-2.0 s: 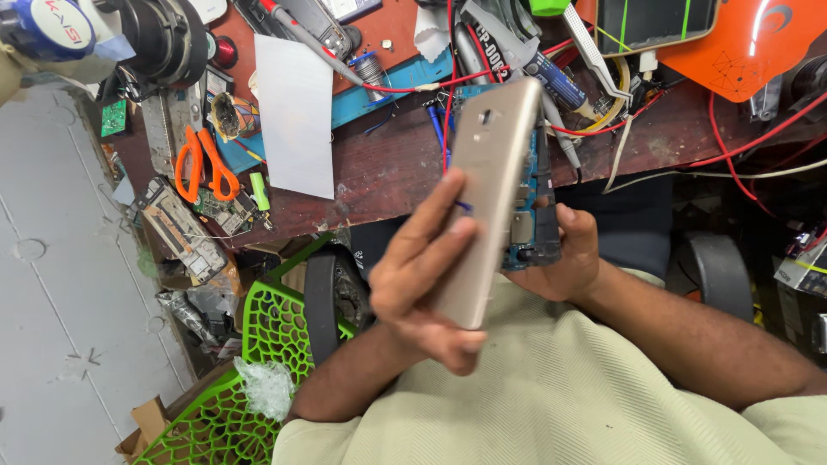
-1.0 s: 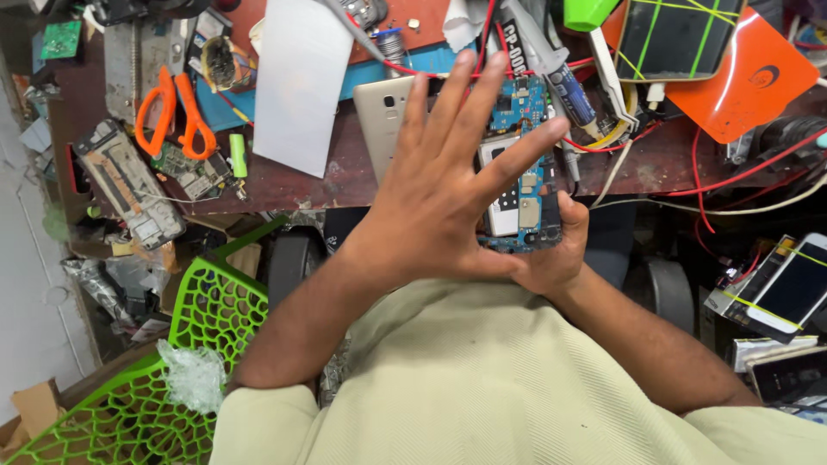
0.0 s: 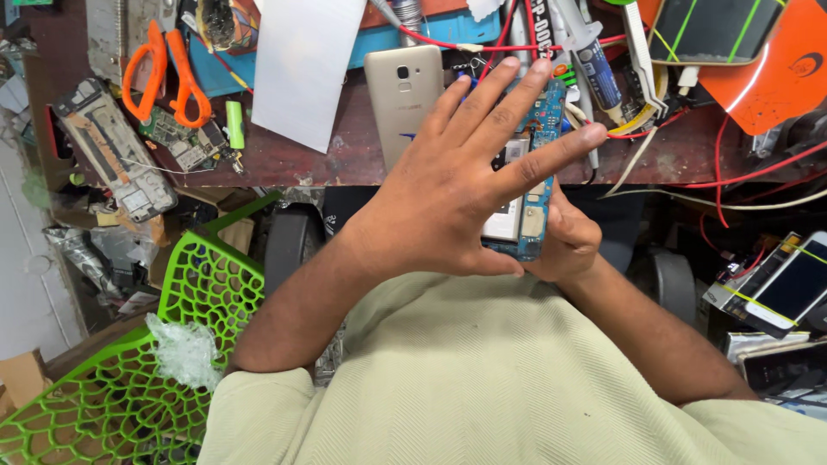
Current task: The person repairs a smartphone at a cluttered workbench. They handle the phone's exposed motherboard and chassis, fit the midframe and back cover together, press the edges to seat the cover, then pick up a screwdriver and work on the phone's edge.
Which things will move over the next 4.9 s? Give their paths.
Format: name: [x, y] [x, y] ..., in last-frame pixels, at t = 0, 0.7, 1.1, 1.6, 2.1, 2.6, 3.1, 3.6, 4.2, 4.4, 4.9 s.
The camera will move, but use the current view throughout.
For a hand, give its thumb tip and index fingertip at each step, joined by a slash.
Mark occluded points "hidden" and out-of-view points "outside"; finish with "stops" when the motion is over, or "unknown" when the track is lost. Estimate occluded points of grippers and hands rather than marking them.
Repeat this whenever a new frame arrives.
gold phone back cover: [407, 114] [407, 114] [407, 114] [407, 114] [415, 109] [407, 147] [443, 228] [472, 240] [477, 243] [477, 244] [493, 216]
phone chassis with blue motherboard: [527, 174] [477, 194] [467, 206] [461, 207] [557, 135] [560, 131] [577, 137] [535, 177] [526, 187] [516, 196] [500, 186]
left hand: [516, 267]/[594, 134] [494, 182]/[459, 69] [482, 189]/[488, 112] [479, 184]/[487, 128] [456, 121]/[377, 50] [441, 189]/[359, 84] [487, 260]/[403, 172] [506, 271]/[434, 202] [505, 274]/[437, 204] [501, 278]/[438, 205] [499, 245]/[455, 156]
right hand: [555, 208]/[510, 138] [499, 217]/[484, 185] [490, 229]/[474, 192] [482, 232]/[472, 190] [572, 165]/[574, 125] [559, 163]/[587, 120] [559, 181]/[610, 148] [517, 216]/[576, 187] [506, 225]/[558, 202] [500, 230]/[558, 206] [484, 229]/[514, 202]

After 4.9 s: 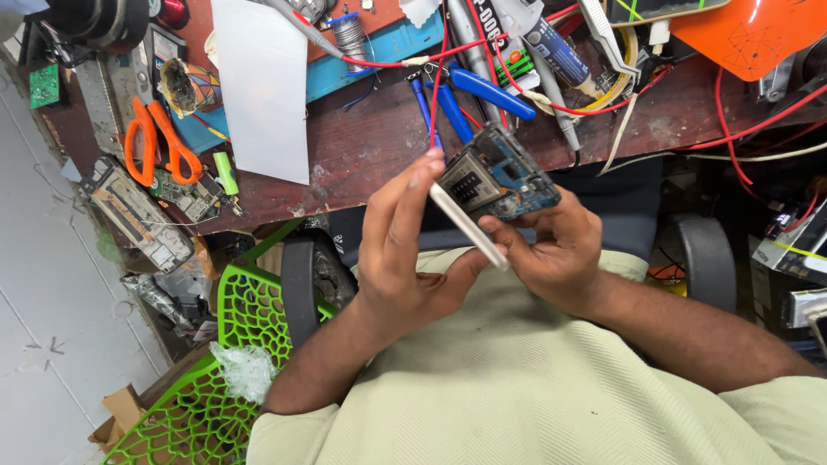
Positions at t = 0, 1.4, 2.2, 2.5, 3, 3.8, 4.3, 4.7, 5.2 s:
gold phone back cover: [468, 225] [433, 180] [438, 189] [488, 249] [509, 269] [525, 195] [539, 132] [536, 123] [502, 82]
phone chassis with blue motherboard: [498, 178] hidden hidden [485, 239] [502, 209] [531, 155] [536, 145] [532, 136] [499, 112]
left hand: [498, 243]/[423, 170] [479, 187]/[357, 113] [392, 175]/[381, 155] [480, 251]/[470, 238] [495, 274]/[482, 271] [491, 195]/[505, 172] [497, 171]/[485, 120] [491, 139]/[493, 117] [460, 101]/[454, 79]
right hand: [489, 224]/[514, 193] [516, 236]/[493, 214] [485, 229]/[486, 210] [500, 254]/[508, 220] [512, 274]/[529, 259] [517, 245]/[509, 239] [541, 148]/[552, 110] [537, 134]/[552, 99] [517, 99]/[531, 68]

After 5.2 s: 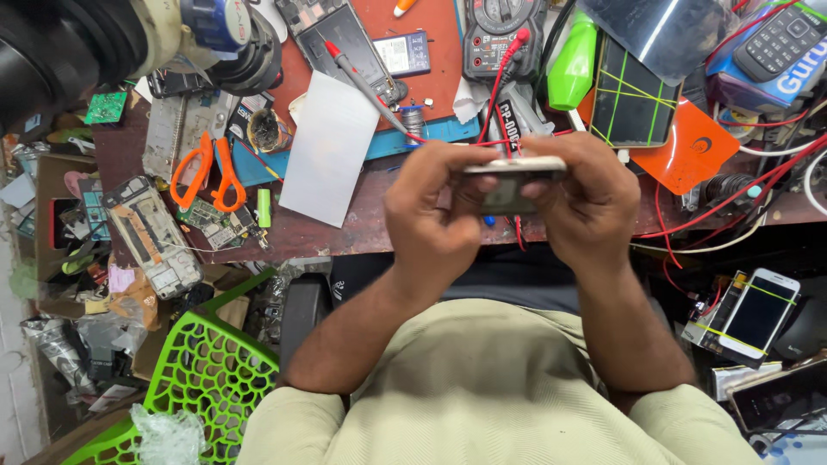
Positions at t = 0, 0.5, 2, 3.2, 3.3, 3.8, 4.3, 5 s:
gold phone back cover: [516, 165] [510, 151] [536, 168] [507, 163] [514, 169] [547, 177] [523, 174] [502, 186]
phone chassis with blue motherboard: [514, 185] [510, 158] [537, 175] [507, 159] [515, 164] [544, 181] [525, 178] [498, 188]
left hand: [486, 173]/[492, 155] [467, 145]/[466, 141] [492, 165]/[505, 149] [468, 161]/[427, 127] [469, 152]/[440, 131] [521, 194]/[523, 172] [511, 189]/[500, 153] [457, 168]/[490, 128]
right hand: [526, 178]/[535, 159] [570, 144]/[570, 121] [567, 174]/[574, 146] [538, 186]/[545, 159] [557, 181]/[568, 155] [602, 129]/[618, 92] [537, 185]/[539, 174] [529, 180]/[480, 154]

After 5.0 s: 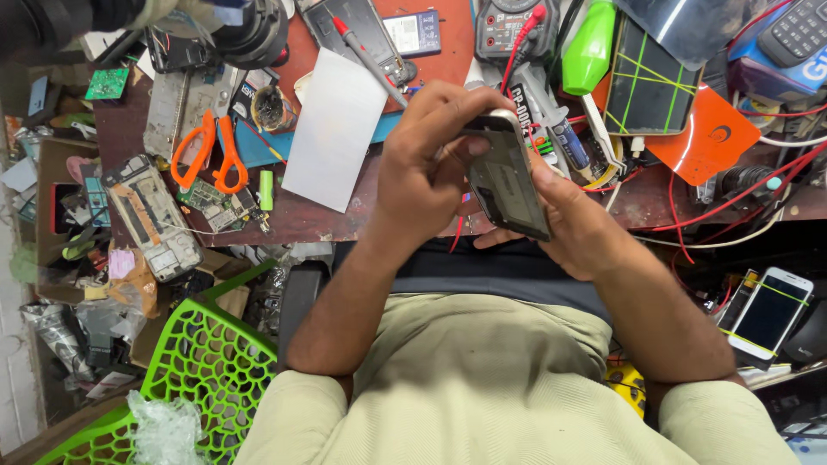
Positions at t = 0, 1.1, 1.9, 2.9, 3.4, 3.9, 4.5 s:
gold phone back cover: [510, 174] [510, 176] [515, 227] [512, 256] [500, 250] [498, 249] hidden
phone chassis with blue motherboard: [507, 177] [506, 179] [524, 223] [516, 256] [507, 251] [507, 248] [577, 183]
left hand: [465, 155]/[501, 112] [473, 154]/[508, 105] [500, 213]/[509, 140] [508, 251]/[512, 189] [494, 207]/[511, 173] [487, 212]/[512, 175] [516, 212]/[525, 159]
right hand: [538, 169]/[488, 143] [544, 163]/[476, 155] [553, 183]/[495, 206] [523, 214]/[503, 263] [520, 215]/[493, 238] [534, 214]/[476, 235] [551, 214]/[570, 185]

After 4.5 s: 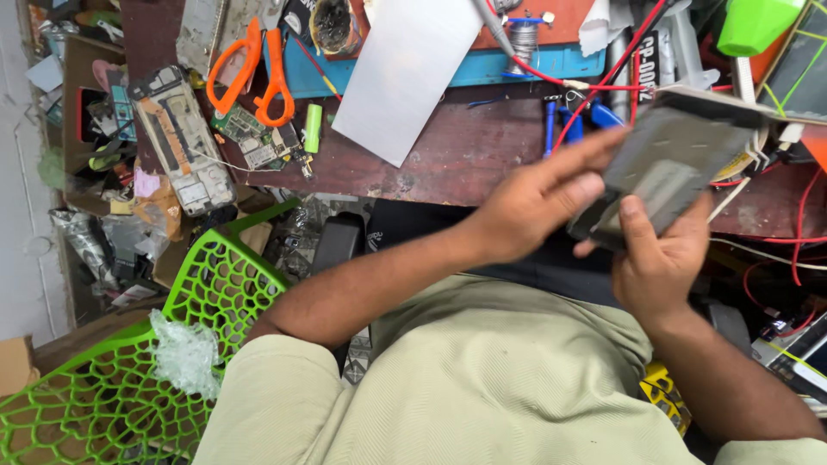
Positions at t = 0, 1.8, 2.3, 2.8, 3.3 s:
phone chassis with blue motherboard: [665, 171] [553, 223] [543, 224] [567, 213] [577, 202]
white rectangular sheet: [406, 75] [406, 75] [406, 75] [406, 75] [410, 50]
right hand: [626, 202]/[655, 171] [550, 236]/[557, 206] [544, 242]/[552, 211] [566, 230]/[573, 206] [573, 220]/[582, 187]

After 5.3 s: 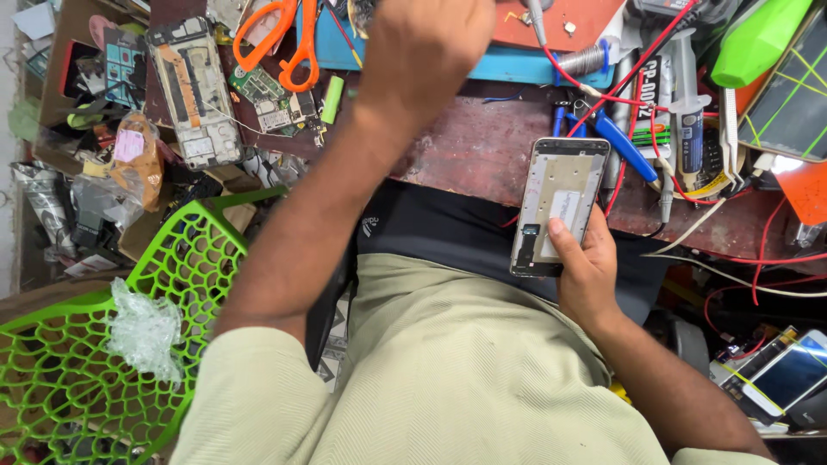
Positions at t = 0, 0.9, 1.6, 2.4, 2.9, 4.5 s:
phone chassis with blue motherboard: [558, 207] [429, 102] [465, 154] [467, 159] [490, 173] [516, 153]
left hand: [474, 25]/[478, 5] [401, 64]/[450, 87] [426, 129]/[499, 165] [441, 140]/[501, 168] [474, 164]/[522, 175] [467, 104]/[557, 126]
right hand: [557, 225]/[561, 193] [543, 251]/[548, 242] [671, 225]/[684, 217] outside outside unknown

